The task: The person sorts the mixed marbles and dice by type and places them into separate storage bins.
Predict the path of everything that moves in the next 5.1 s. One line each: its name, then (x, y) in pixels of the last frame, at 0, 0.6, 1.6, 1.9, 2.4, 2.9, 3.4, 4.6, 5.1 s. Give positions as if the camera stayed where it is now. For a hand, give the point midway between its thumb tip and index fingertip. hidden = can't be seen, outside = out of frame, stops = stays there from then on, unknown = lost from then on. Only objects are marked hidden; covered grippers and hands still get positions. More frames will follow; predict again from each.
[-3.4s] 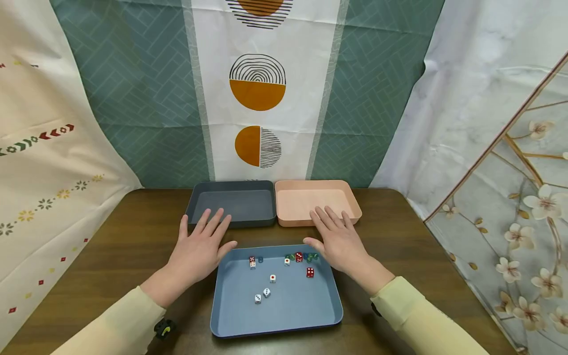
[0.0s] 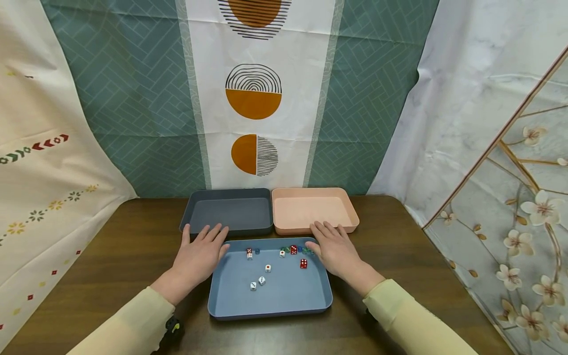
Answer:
red die: (304, 263) (304, 263) (304, 263) (304, 263) (304, 263) (304, 263) (304, 263) (304, 263) (283, 261)

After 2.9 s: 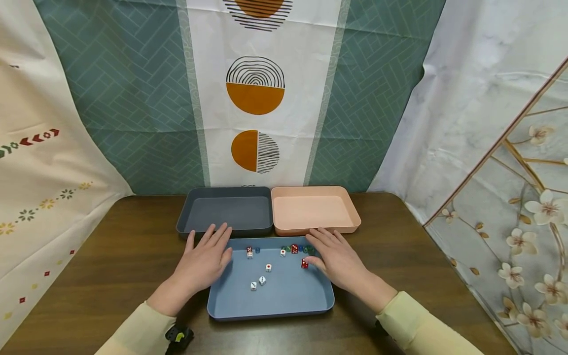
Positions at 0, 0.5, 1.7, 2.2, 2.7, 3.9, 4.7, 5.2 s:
red die: (304, 263) (304, 263) (304, 263) (305, 263) (306, 258) (303, 226) (296, 214) (295, 209)

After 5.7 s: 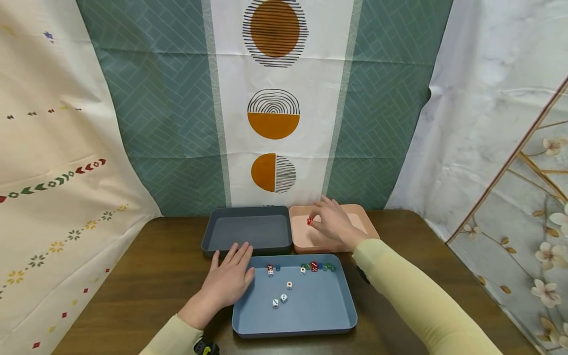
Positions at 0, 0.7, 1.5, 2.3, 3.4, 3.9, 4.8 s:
right hand: (308, 223) (308, 221) (309, 222) (312, 234) (315, 256) (316, 263) (316, 269)

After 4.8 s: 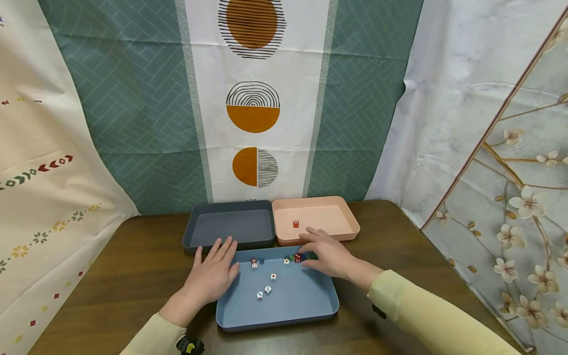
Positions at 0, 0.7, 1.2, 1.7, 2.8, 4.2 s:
red die: (297, 258) (298, 259) (298, 260) (298, 260) (298, 261) (303, 233)
right hand: (299, 261) (297, 263) (296, 264) (296, 265) (295, 265) (301, 237)

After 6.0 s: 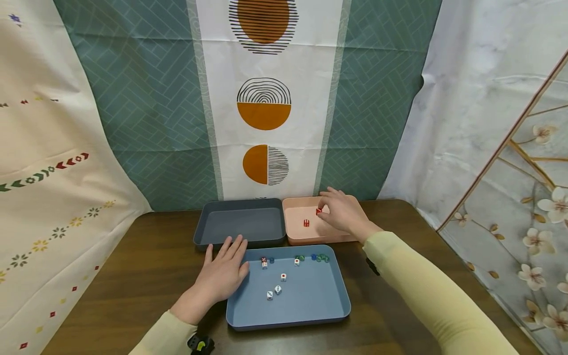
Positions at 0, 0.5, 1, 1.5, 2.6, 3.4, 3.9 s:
red die: (319, 212) (318, 214) (318, 213) (319, 213) (317, 225) stops
right hand: (317, 214) (317, 216) (317, 216) (317, 215) (312, 217) (305, 230) (301, 242)

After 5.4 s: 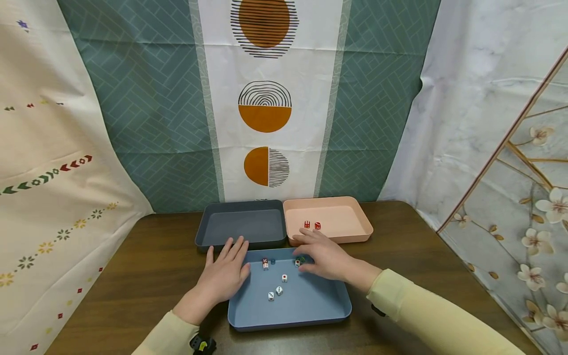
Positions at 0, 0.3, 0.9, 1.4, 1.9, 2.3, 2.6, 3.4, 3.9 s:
white die: (297, 263) (297, 263) (298, 263) (299, 264) (297, 263) (298, 264) (297, 263) (299, 256) (302, 252)

